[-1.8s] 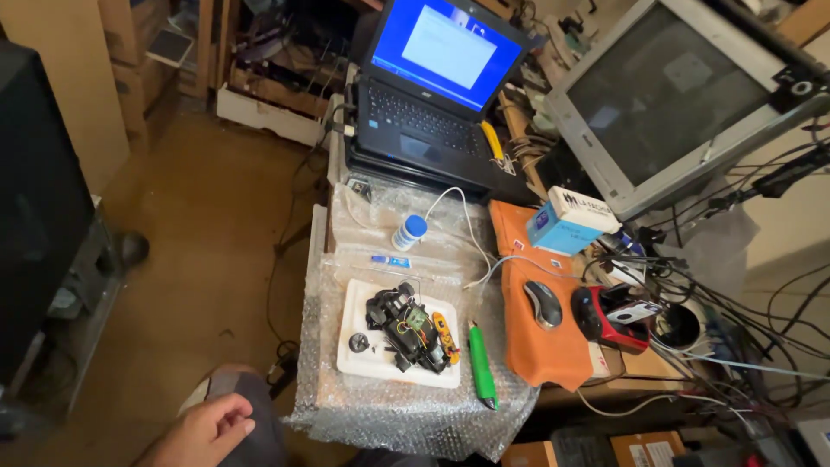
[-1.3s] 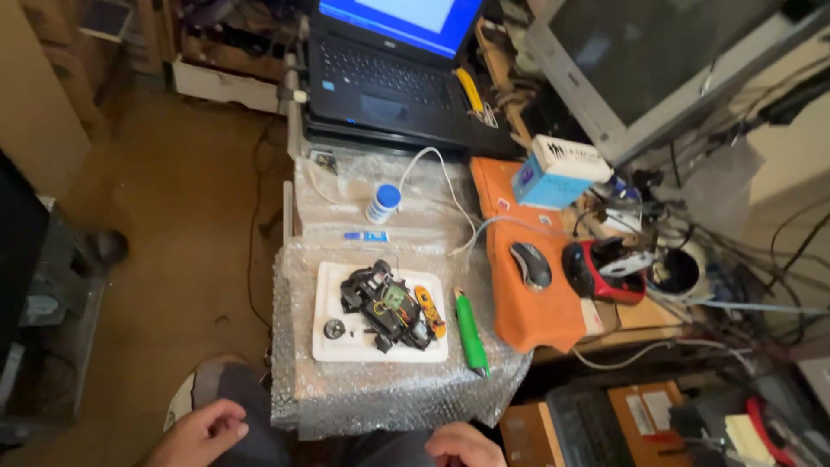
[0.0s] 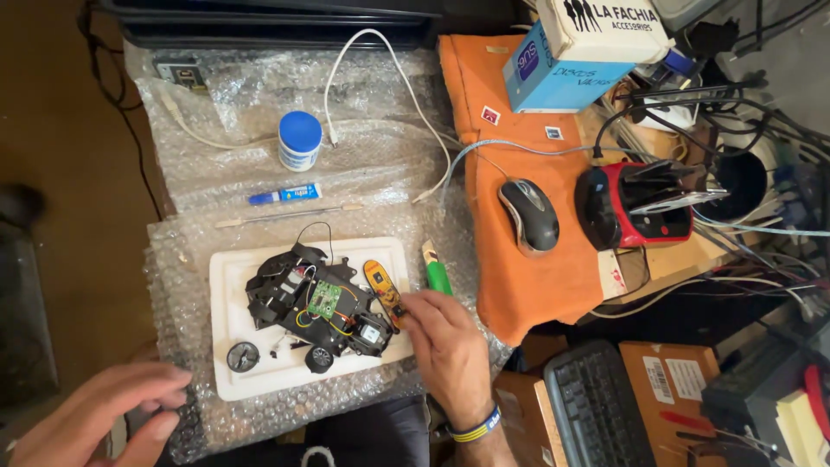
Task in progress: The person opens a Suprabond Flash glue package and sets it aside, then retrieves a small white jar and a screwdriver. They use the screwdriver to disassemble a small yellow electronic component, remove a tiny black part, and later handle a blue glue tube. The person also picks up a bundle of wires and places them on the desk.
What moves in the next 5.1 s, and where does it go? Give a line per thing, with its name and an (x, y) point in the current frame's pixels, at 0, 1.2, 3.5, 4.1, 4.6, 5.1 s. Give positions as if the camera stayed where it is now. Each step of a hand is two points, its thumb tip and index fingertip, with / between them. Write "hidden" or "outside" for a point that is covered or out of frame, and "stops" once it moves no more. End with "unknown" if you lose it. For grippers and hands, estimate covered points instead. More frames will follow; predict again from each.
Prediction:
yellow toy fingerboard: (385, 292) (371, 359) hidden hidden outside outside
left hand: (171, 408)/(190, 377) (338, 413)/(339, 349) unknown
right hand: (407, 318)/(404, 296) (406, 383)/(396, 385) outside outside outside outside

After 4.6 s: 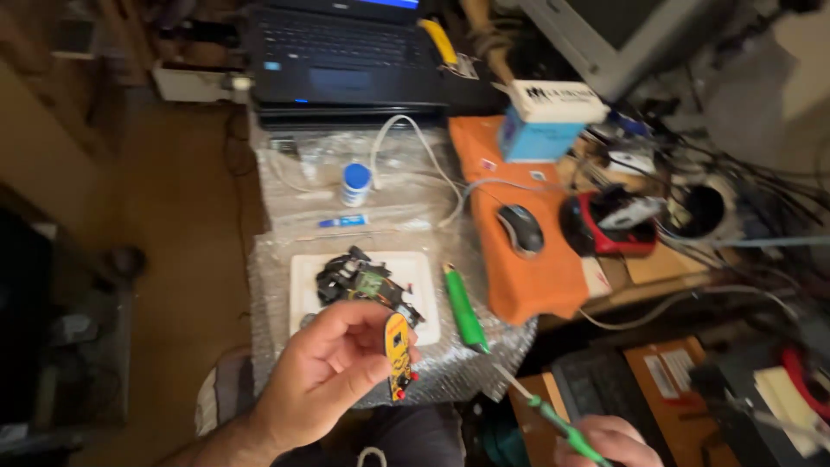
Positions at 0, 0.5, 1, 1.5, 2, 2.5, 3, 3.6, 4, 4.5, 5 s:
yellow toy fingerboard: (397, 354) (373, 352) (386, 357) (393, 352) (394, 352) (392, 350) (384, 330) (376, 294) (366, 281) (358, 286) (366, 273)
green and black screwdriver: (555, 419) (475, 400) (481, 403) (481, 401) (480, 404) (475, 392) (460, 378) (441, 347) (428, 340) (416, 342) (416, 326)
left hand: (386, 367)/(393, 322) (362, 368)/(372, 339) (377, 373)/(384, 345) (388, 372)/(389, 344) (386, 371)/(389, 345) (382, 370)/(390, 347) (373, 352)/(380, 328) (364, 315)/(368, 286) (354, 303)/(368, 286) (344, 308)/(362, 298) (354, 293)/(370, 283)
right hand: (559, 448)/(573, 424) (497, 418)/(496, 398) (503, 423)/(502, 402) (507, 424)/(505, 404) (502, 428)/(504, 410) (500, 406)/(487, 395) (468, 395)/(481, 381) (450, 366)/(457, 351) (437, 359)/(442, 341) (426, 359)/(431, 341) (422, 347)/(435, 333)

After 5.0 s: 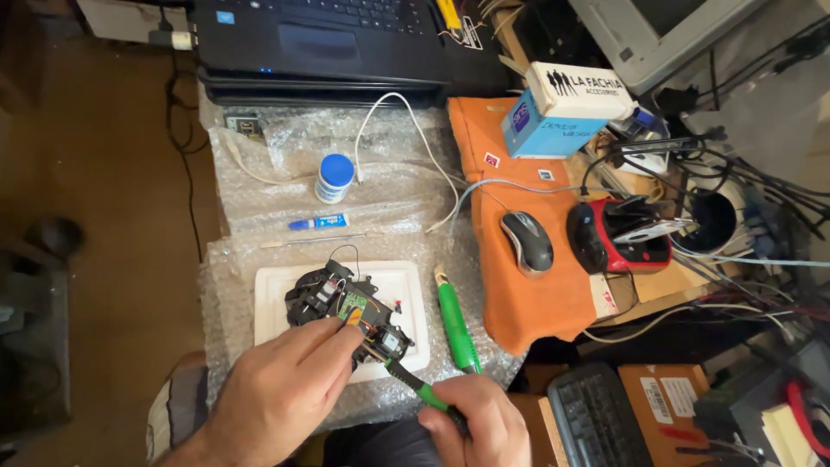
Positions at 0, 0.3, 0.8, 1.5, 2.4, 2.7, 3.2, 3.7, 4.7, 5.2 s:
yellow toy fingerboard: (354, 319) (366, 286) (428, 317) (426, 355) (471, 352) (477, 349) (397, 330) (321, 347) (357, 353) (365, 351)
green and black screwdriver: (415, 384) (442, 359) (461, 337) (450, 357) (498, 361) (502, 360) (447, 343) (408, 311) (454, 353) (444, 355)
tiny black fingerboard truck with red wheel: (397, 307) (397, 307) (397, 307) (397, 307) (397, 307) (397, 307) (397, 307) (398, 325) (400, 368) (406, 364)
left hand: (338, 345)/(360, 335) (348, 306)/(365, 306) (428, 310)/(434, 312) (435, 322)/(444, 324) (389, 299)/(393, 293) (394, 290)/(399, 278) (403, 321)/(394, 338) (330, 341)/(330, 345) (395, 365)/(399, 357) (404, 364)/(407, 356)
right hand: (424, 416)/(438, 391) (447, 378)/(464, 365) (458, 351)/(444, 355) (440, 378)/(426, 345) (475, 369)/(478, 361) (481, 368)/(485, 356) (417, 348)/(413, 336) (397, 313)/(399, 301) (426, 365)/(412, 365) (419, 366)/(411, 369)

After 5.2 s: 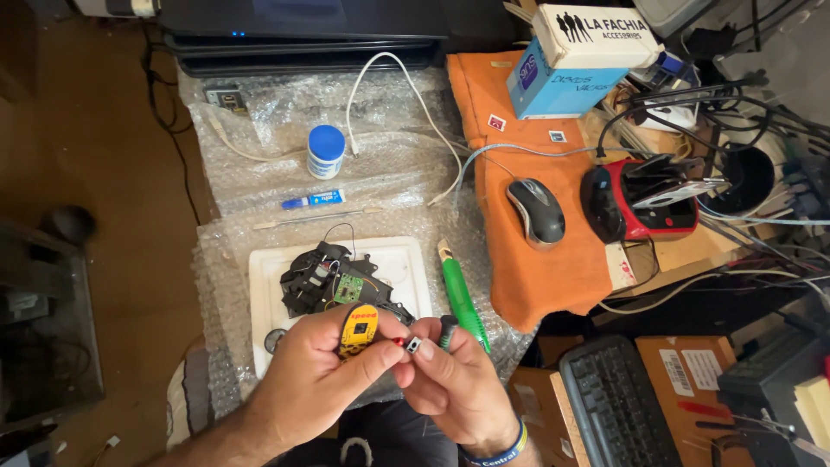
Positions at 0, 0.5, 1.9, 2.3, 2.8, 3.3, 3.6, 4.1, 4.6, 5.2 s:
yellow toy fingerboard: (357, 336) (362, 336) (386, 346) (394, 348) (400, 353) (399, 353) (391, 357) (366, 380) (385, 365) (384, 372)
green and black screwdriver: (446, 335) (442, 339) (427, 419) (439, 424) (440, 433) (443, 439) (469, 429) (458, 437) (462, 435) (467, 431)
tiny black fingerboard truck with red wheel: (409, 344) (410, 341) (393, 346) (399, 349) (404, 353) (399, 351) (393, 345) (379, 346) (381, 358) (404, 397)
left hand: (399, 349)/(403, 340) (400, 346)/(403, 340) (389, 361)/(396, 352) (397, 360)/(401, 354) (396, 369)/(407, 354) (393, 360)/(409, 349) (388, 355)/(402, 346) (371, 350)/(389, 354) (374, 370)/(390, 352) (391, 395)/(413, 377)
right hand: (419, 348)/(411, 350) (419, 351)/(403, 340) (408, 369)/(399, 354) (413, 370)/(409, 358) (419, 384)/(411, 365) (423, 385)/(417, 369) (439, 378)/(437, 368) (425, 398)/(424, 377) (414, 407)/(414, 375) (413, 398)/(437, 384)

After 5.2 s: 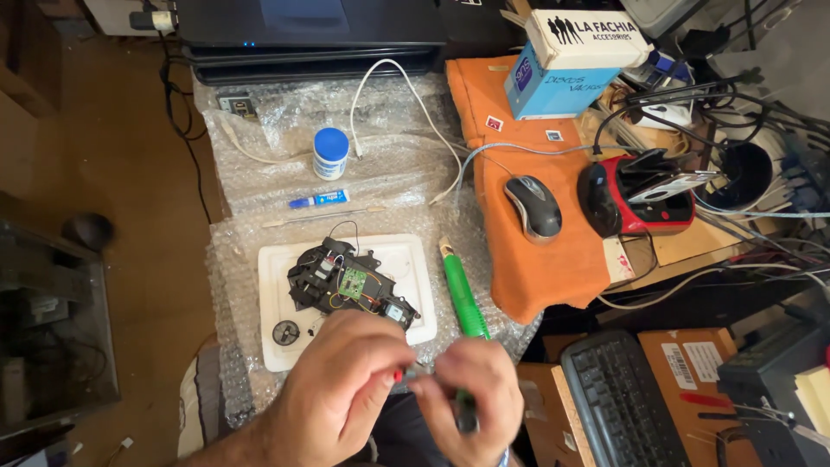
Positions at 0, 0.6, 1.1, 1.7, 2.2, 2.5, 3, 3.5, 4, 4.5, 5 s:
yellow toy fingerboard: (386, 354) (387, 362) (362, 342) (336, 330) (340, 320) (341, 319) (344, 290) (348, 309) (346, 315) (342, 317) (329, 308)
green and black screwdriver: (464, 409) (436, 398) (417, 287) (461, 256) (453, 259) (452, 259) (473, 283) (472, 297) (474, 309) (481, 312) (478, 383)
tiny black fingerboard truck with red wheel: (403, 374) (395, 365) (403, 278) (409, 272) stops
left hand: (390, 367)/(411, 353) (380, 372)/(390, 350) (353, 352)/(362, 324) (331, 334)/(344, 314) (336, 327)/(348, 306) (337, 324)/(347, 307) (377, 294)/(378, 281) (381, 309)/(383, 294) (380, 312)/(383, 306) (389, 330)/(368, 277) (330, 331)/(347, 279)
right hand: (413, 379)/(435, 364) (401, 368)/(407, 361) (415, 290)/(409, 278) (477, 249)/(470, 259) (464, 249)/(459, 260) (463, 250)/(459, 262) (510, 277)/(486, 280) (515, 295)/(487, 291) (515, 312)/(491, 304) (504, 322)/(511, 310) (504, 431)/(535, 407)

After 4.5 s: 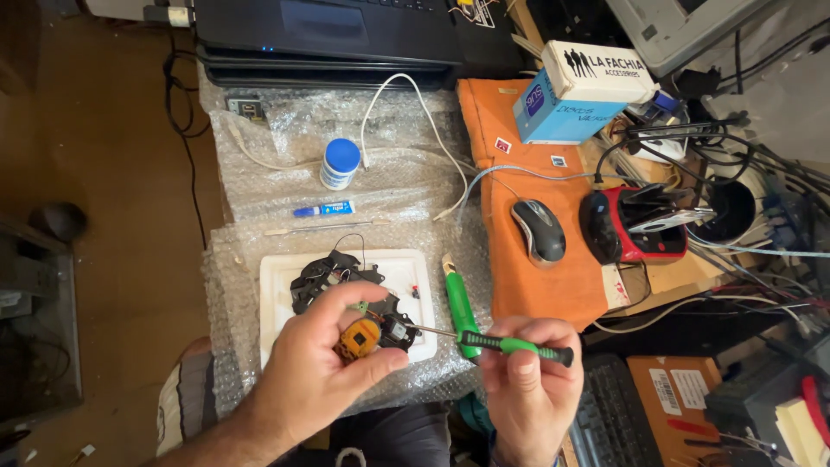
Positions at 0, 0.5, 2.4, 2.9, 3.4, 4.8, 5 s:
yellow toy fingerboard: (357, 341) (350, 334) (375, 351) (376, 353) (383, 356) (395, 359) (392, 357)
green and black screwdriver: (499, 344) (498, 417) hidden hidden (471, 431) (482, 433) (478, 434)
left hand: (404, 357)/(384, 301) (351, 359)/(369, 305) (373, 378)/(399, 319) (375, 378)/(402, 318) (372, 384)/(404, 327) stops
right hand: (526, 356)/(527, 341) outside/(556, 445) unknown

